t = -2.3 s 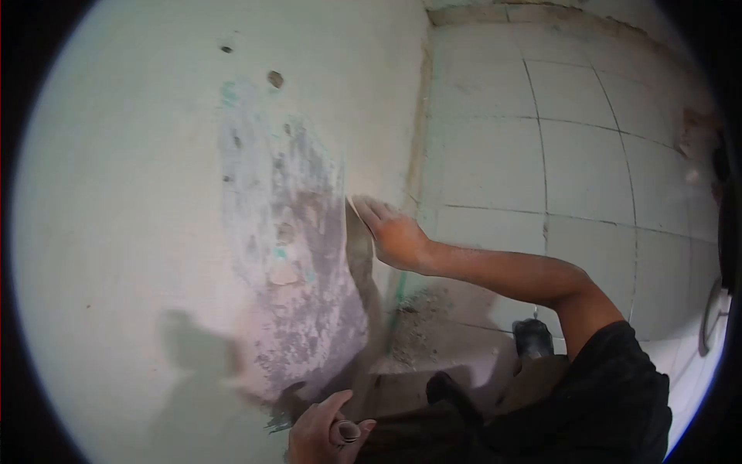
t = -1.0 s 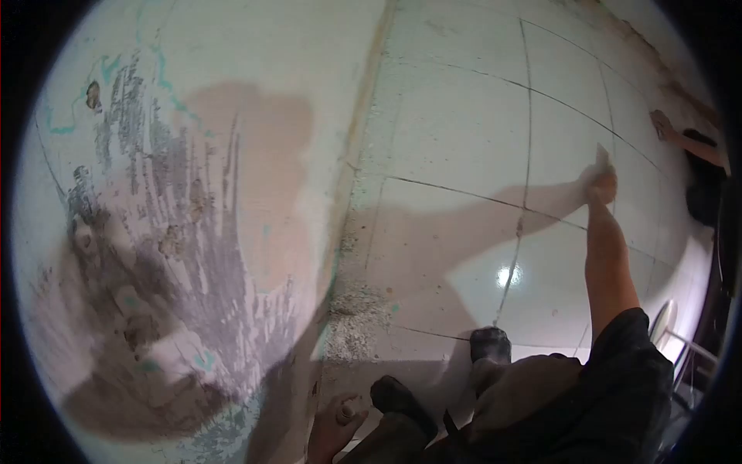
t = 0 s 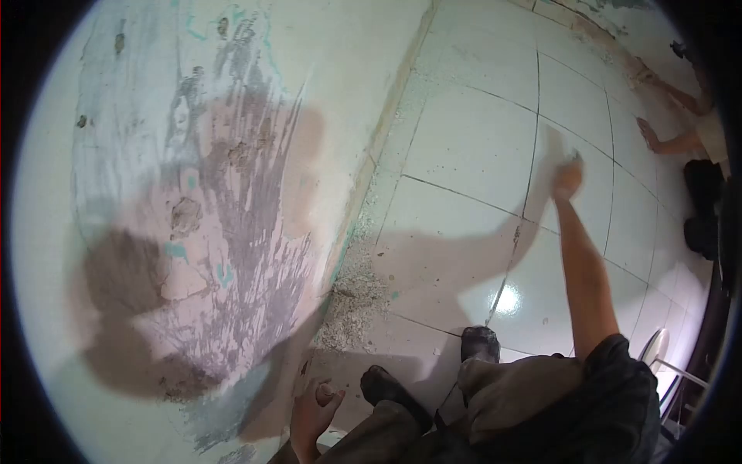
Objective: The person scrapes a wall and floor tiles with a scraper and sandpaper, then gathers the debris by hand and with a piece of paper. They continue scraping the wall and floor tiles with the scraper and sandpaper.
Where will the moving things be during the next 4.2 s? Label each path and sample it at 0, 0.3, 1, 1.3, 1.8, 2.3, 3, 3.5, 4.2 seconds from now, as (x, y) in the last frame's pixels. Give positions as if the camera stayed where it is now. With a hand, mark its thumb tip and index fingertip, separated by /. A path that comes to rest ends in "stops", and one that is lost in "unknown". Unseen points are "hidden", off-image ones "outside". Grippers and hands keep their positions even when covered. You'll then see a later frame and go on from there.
flat scraper blade: (574, 160) (621, 249) (407, 128) (432, 137) (361, 269) (373, 237) (401, 255) (394, 258) (381, 323)
rolled sandpaper: (325, 394) (322, 388) (326, 390) (331, 383) (331, 402) (344, 380) (313, 416) (361, 412) (332, 366)
left hand: (342, 395)/(326, 382) (335, 386)/(327, 378) (339, 391)/(326, 379) (344, 386)/(331, 371) (336, 394)/(317, 403) (345, 372)/(321, 374) (310, 412)/(306, 409) (359, 406)/(335, 414) (331, 359)/(310, 369)
right hand: (561, 166)/(568, 153) (614, 253)/(616, 258) (421, 143)/(415, 125) (440, 149)/(439, 130) (379, 277)/(360, 261) (397, 253)/(377, 235) (427, 259)/(399, 250) (413, 261)/(393, 251) (376, 317)/(381, 313)

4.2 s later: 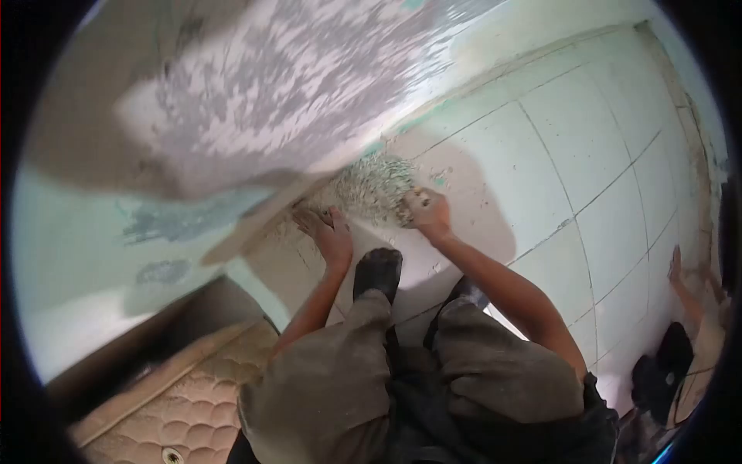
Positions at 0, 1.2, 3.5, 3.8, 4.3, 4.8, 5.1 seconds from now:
flat scraper blade: (406, 205) (456, 180) hidden (686, 265) (686, 267) (689, 265) (692, 264)
rolled sandpaper: (328, 217) (347, 223) (358, 229) (361, 240) (359, 244) (356, 242) (350, 239)
left hand: (334, 209)/(301, 208) (357, 216)/(327, 196) (365, 237)/(360, 218) (369, 244)/(362, 232) (370, 250)/(363, 236) (367, 247)/(360, 234) (361, 245)/(353, 232)
right hand: (408, 196)/(412, 196) (463, 188)/(460, 177) (673, 238)/(677, 237) (677, 262)/(681, 255) (680, 274)/(681, 266) (682, 264)/(685, 255) (682, 263)/(684, 255)

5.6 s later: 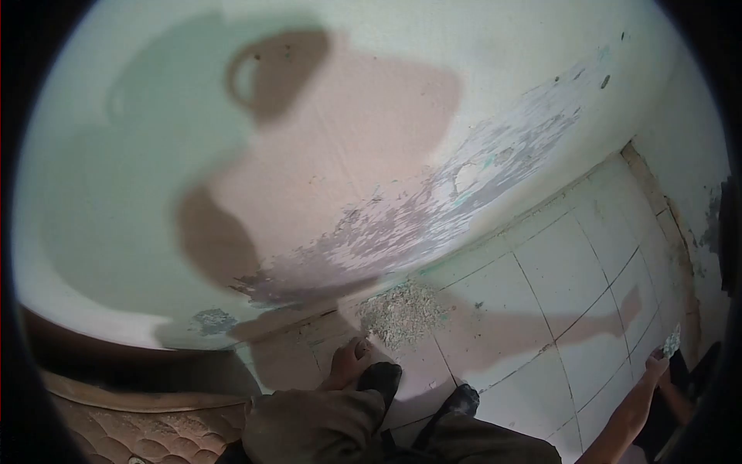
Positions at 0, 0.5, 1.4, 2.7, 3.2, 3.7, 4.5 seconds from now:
flat scraper blade: (671, 343) (670, 339) (669, 325) (676, 322) (678, 322) (673, 328) (674, 338)
right hand: (665, 351)/(666, 345) (666, 346)/(666, 341) (665, 333)/(664, 328) (673, 332)/(673, 326) (674, 331)/(675, 325) (669, 337)/(670, 331) (671, 345)/(672, 343)

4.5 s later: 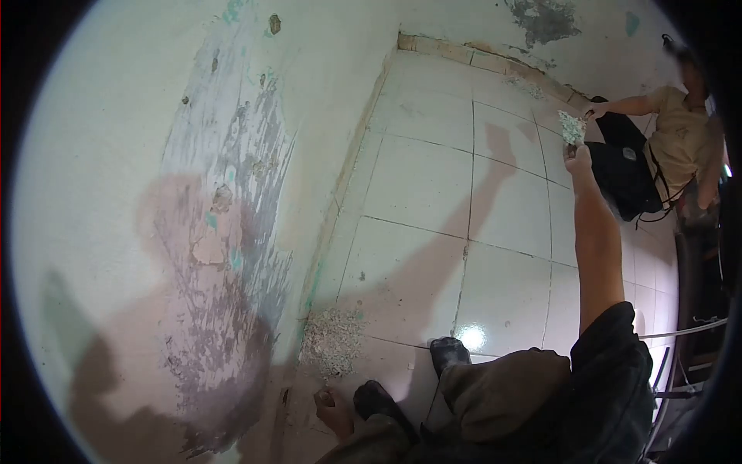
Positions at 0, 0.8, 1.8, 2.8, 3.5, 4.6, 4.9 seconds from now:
flat scraper blade: (572, 131) (590, 145) (603, 156) (610, 163) (621, 164) (552, 251) (457, 250)
right hand: (575, 138)/(574, 136) (595, 151)/(592, 153) (597, 162)/(603, 168) (603, 178)/(605, 172) (618, 169)/(622, 165) (555, 243)/(555, 243) (458, 244)/(461, 240)

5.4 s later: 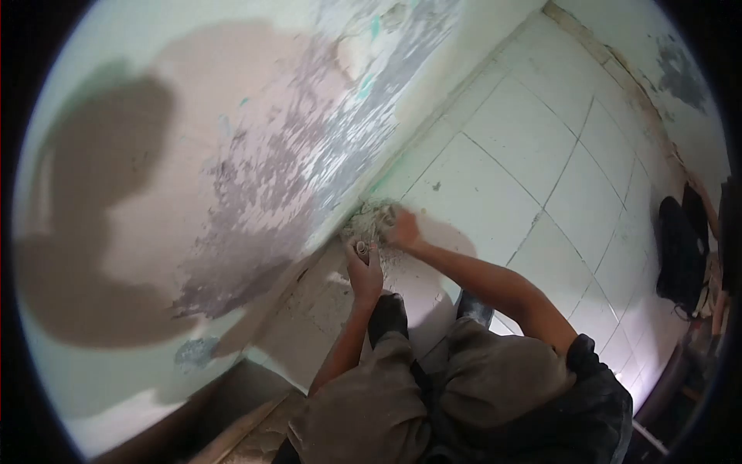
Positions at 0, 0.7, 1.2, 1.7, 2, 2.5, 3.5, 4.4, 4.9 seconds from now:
flat scraper blade: (378, 220) (440, 184) (559, 183) (563, 178) (545, 175) (525, 210) (654, 212) (652, 209) (588, 202)
rolled sandpaper: (362, 249) (365, 260) (375, 265) (382, 266) (389, 266) (388, 264) (368, 269) (353, 276) (345, 274)
left hand: (371, 247)/(359, 242) (375, 252)/(357, 237) (385, 258)/(367, 241) (388, 259)/(379, 250) (399, 260)/(396, 252) (399, 259)/(394, 249) (377, 263)/(371, 255) (364, 270)/(360, 264) (359, 267)/(353, 260)
right hand: (373, 223)/(381, 209) (452, 187)/(448, 186) (566, 190)/(568, 190) (573, 184)/(570, 179) (552, 184)/(549, 182) (533, 221)/(532, 212) (645, 221)/(648, 224) (652, 208)/(653, 207) (597, 201)/(596, 200)

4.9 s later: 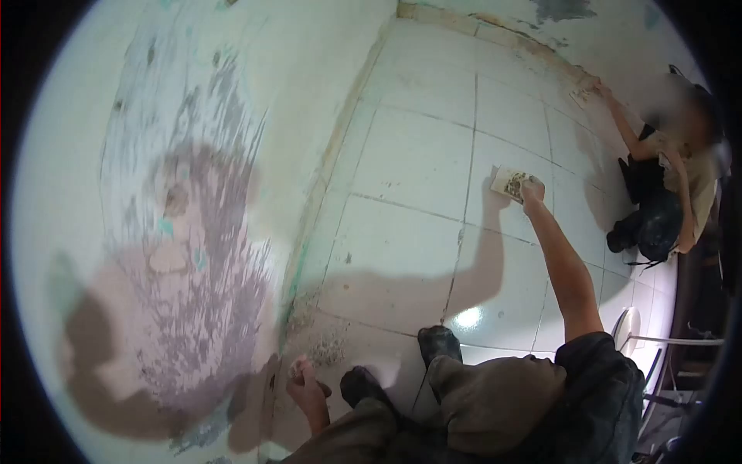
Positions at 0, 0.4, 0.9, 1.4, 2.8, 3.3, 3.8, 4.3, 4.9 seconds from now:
flat scraper blade: (510, 184) (366, 225) (307, 304) (436, 225) (331, 304) (488, 220) (380, 330) (352, 251) (316, 309)
rolled sandpaper: (299, 372) (317, 356) (331, 333) (316, 347) (295, 360) (305, 357) (354, 351) (318, 388) (315, 384)
left hand: (307, 363)/(302, 357) (319, 351)/(287, 359) (318, 325)/(294, 322) (320, 340)/(294, 329) (304, 352)/(281, 335) (312, 352)/(300, 340) (357, 350)/(327, 336) (324, 382)/(297, 382) (329, 323)/(299, 315)
right hand: (519, 179)/(519, 177) (373, 214)/(376, 212) (303, 291)/(302, 278) (442, 238)/(441, 226) (341, 293)/(343, 291) (498, 224)/(492, 217) (386, 325)/(392, 322) (356, 239)/(360, 234) (317, 301)/(315, 288)

